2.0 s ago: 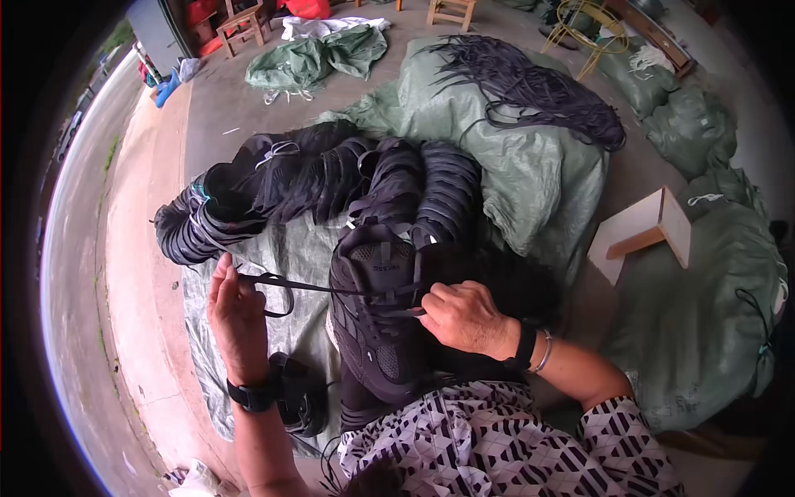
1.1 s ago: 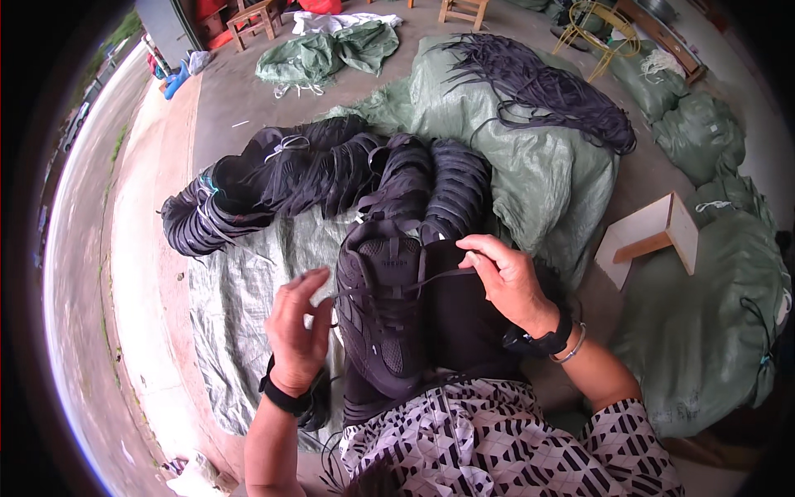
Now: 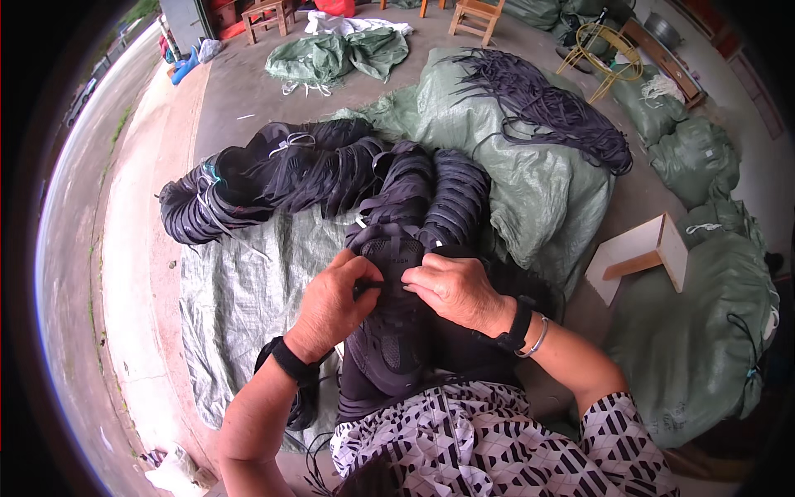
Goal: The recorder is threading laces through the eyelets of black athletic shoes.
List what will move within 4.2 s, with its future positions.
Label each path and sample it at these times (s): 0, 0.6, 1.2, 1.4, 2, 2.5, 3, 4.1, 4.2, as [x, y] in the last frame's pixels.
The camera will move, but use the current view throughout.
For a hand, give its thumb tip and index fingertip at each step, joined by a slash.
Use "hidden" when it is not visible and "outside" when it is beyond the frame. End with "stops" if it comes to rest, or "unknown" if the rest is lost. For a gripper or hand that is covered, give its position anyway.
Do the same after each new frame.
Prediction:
black shoelace: [390, 293] [392, 294] [392, 295] [391, 295] [400, 300] [395, 293] [394, 294] [408, 294] [407, 293]
left hand: [374, 296]/[374, 278] [375, 290]/[376, 277] [373, 297]/[381, 281] [380, 295]/[379, 283] [385, 279]/[376, 269] [364, 277]/[372, 269] [384, 276]/[379, 262] [380, 291]/[384, 259] [374, 287]/[380, 256]
right hand: [414, 287]/[413, 281] [414, 287]/[410, 279] [410, 285]/[409, 276] [411, 285]/[410, 278] [422, 290]/[437, 298] [511, 280]/[508, 281] [406, 275]/[419, 270] [447, 264]/[444, 260] [440, 269]/[435, 263]

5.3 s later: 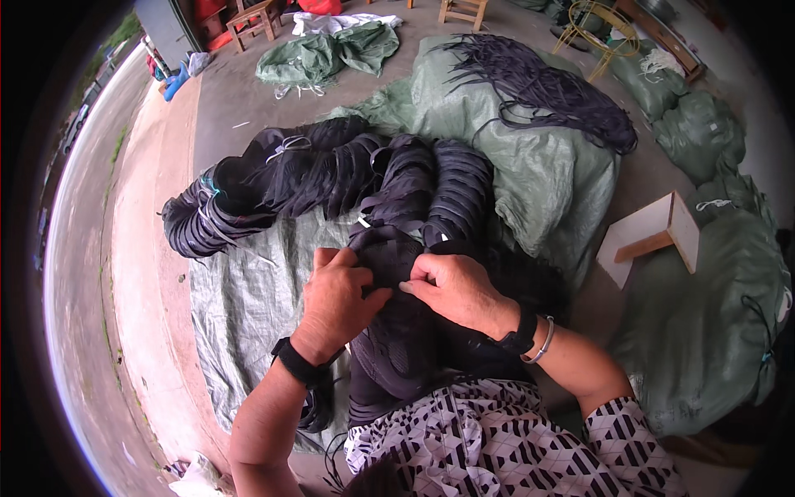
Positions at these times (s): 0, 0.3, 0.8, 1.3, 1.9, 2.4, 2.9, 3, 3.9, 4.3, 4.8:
black shoelace: [397, 298] [402, 302] [394, 295] [390, 301] [377, 304] [371, 302] [372, 300] [375, 301] [390, 297] [388, 301] [373, 303]
left hand: [381, 297]/[365, 291] [373, 303]/[365, 293] [350, 316]/[345, 317] [311, 302]/[301, 276] [326, 314]/[344, 330] [204, 307]/[207, 304] [205, 296]/[214, 293] [266, 287]/[278, 287] [365, 302]/[366, 317] [366, 304]/[353, 297] [362, 306]/[351, 281]
right hand: [408, 283]/[419, 281] [434, 311]/[446, 319] [521, 265]/[511, 269] [436, 309]/[436, 307] [433, 293]/[435, 295] [429, 292]/[438, 288] [433, 283]/[439, 279] [433, 285]/[437, 280] [412, 246]/[410, 249] [383, 291]/[374, 285] [379, 297]/[383, 293]

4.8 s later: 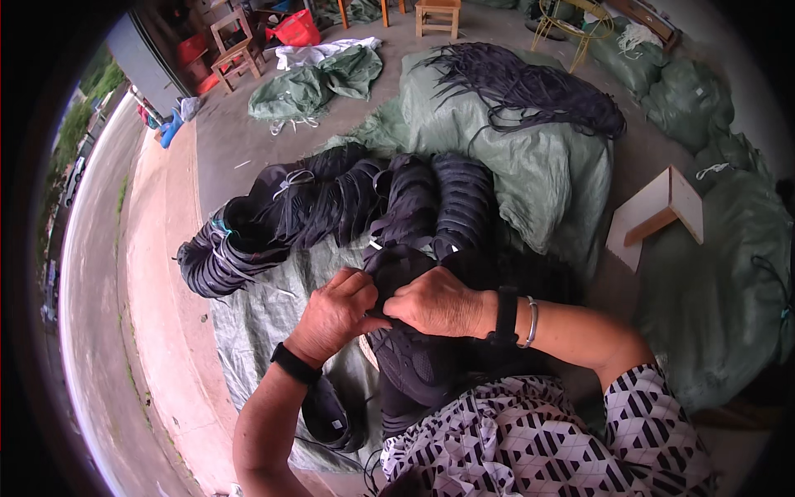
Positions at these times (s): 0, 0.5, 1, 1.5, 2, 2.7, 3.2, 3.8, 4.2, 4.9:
black athletic shoe upper: [410, 338] [418, 353] [409, 326] [407, 325] [407, 326] [407, 326] [405, 327] [398, 326] [398, 327] [405, 322]
black shoelace: [391, 322] [403, 330] [405, 307] [406, 305] [407, 305] [407, 314] [401, 309] stops
left hand: [382, 326]/[368, 304] [413, 285]/[408, 274] [231, 294]/[244, 286] [391, 337]/[380, 330] [386, 314]/[372, 321] [369, 322]/[362, 327] [264, 296]/[268, 294] [266, 342]/[270, 345] [244, 334]/[252, 332] [331, 342]/[339, 345]
right hand: [397, 315]/[400, 311] [376, 305]/[365, 294] [610, 156]/[600, 153] [476, 244]/[468, 256] [466, 239]/[466, 240] [448, 311]/[449, 305] [446, 321]/[453, 316] [513, 260]/[512, 269] [459, 267]/[458, 261] [441, 293]/[446, 290]

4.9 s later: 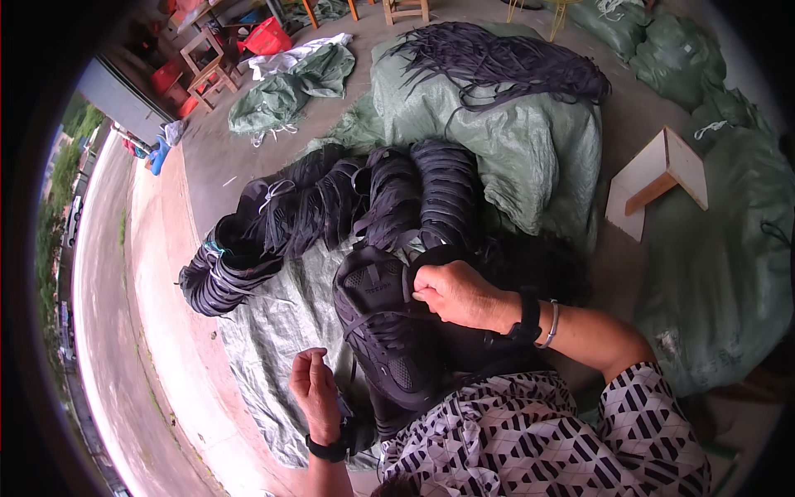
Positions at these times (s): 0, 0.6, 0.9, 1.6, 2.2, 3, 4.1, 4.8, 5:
black athletic shoe upper: [384, 327] [380, 320] [379, 326] [386, 317] [377, 365] [387, 336] stops
black shoelace: [379, 316] [378, 316] [378, 319] [383, 314] [358, 343] [379, 315] [381, 314] stops
left hand: [315, 353]/[324, 354] [427, 367]/[425, 361] [426, 366]/[424, 361] [391, 333]/[419, 348] [295, 331]/[353, 287] [355, 319]/[355, 318] [366, 316]/[363, 317] [373, 309]/[371, 313] [372, 309]/[370, 318]
right hand: [418, 293]/[423, 290] [419, 286]/[410, 273] [425, 290]/[414, 281] [414, 283]/[418, 280] [376, 339]/[372, 332] [386, 288]/[392, 283] [384, 304]/[373, 297] [385, 296]/[382, 292] [390, 280]/[395, 274]

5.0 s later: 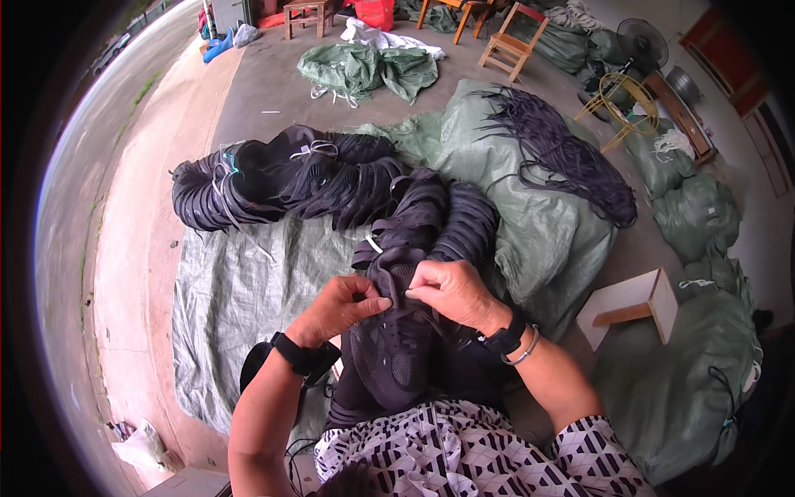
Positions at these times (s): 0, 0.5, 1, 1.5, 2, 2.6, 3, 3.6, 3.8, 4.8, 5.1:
black athletic shoe upper: [394, 331] [402, 325] [418, 323] [398, 323] [402, 323] [403, 323] [398, 323] [397, 324] [397, 325] [395, 322] [387, 323]
black shoelace: [397, 308] [427, 302] [449, 238] [402, 296] [404, 299] [408, 300] [401, 304] [397, 309] [398, 309] [396, 306] [387, 307]
left hand: [388, 302]/[378, 309] [384, 313]/[373, 317] [403, 254]/[410, 266] [290, 250]/[306, 257] [276, 242]/[293, 239] [234, 240]/[245, 233] [231, 241]/[244, 234] [350, 294]/[343, 299] [373, 311]/[361, 298] [239, 240]/[243, 224] [219, 245]/[220, 228]
right hand: [418, 284]/[424, 282] [565, 166]/[573, 164] [526, 198]/[529, 184] [462, 305]/[462, 295] [452, 308]/[461, 302] [487, 281]/[485, 282] [466, 313]/[470, 311] [439, 321]/[438, 314] [436, 320]/[438, 316] [462, 296]/[455, 272] [451, 307]/[454, 280]

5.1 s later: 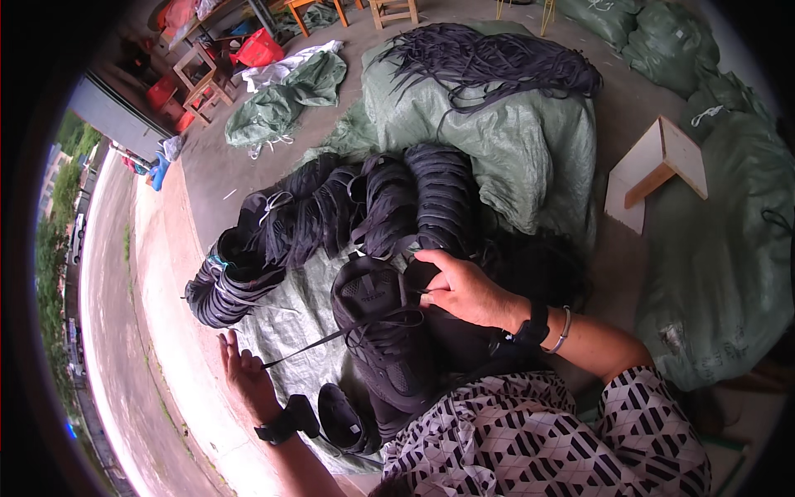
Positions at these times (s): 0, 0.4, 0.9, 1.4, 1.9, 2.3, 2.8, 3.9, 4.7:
left hand: [228, 344]/[224, 329] [320, 324]/[326, 318] [344, 327]/[349, 331] [347, 322]/[352, 332] [353, 318]/[343, 310] [346, 332]/[342, 310] [350, 326]/[343, 314] [331, 329]/[345, 339] [340, 330]/[356, 342]
right hand: [430, 290]/[420, 263] [423, 291]/[424, 288] [422, 293]/[424, 291] [422, 295]/[419, 291] [410, 291]/[409, 285] [392, 280]/[396, 276] [361, 312]/[355, 311] [420, 306]/[425, 297] [389, 257]/[399, 252]

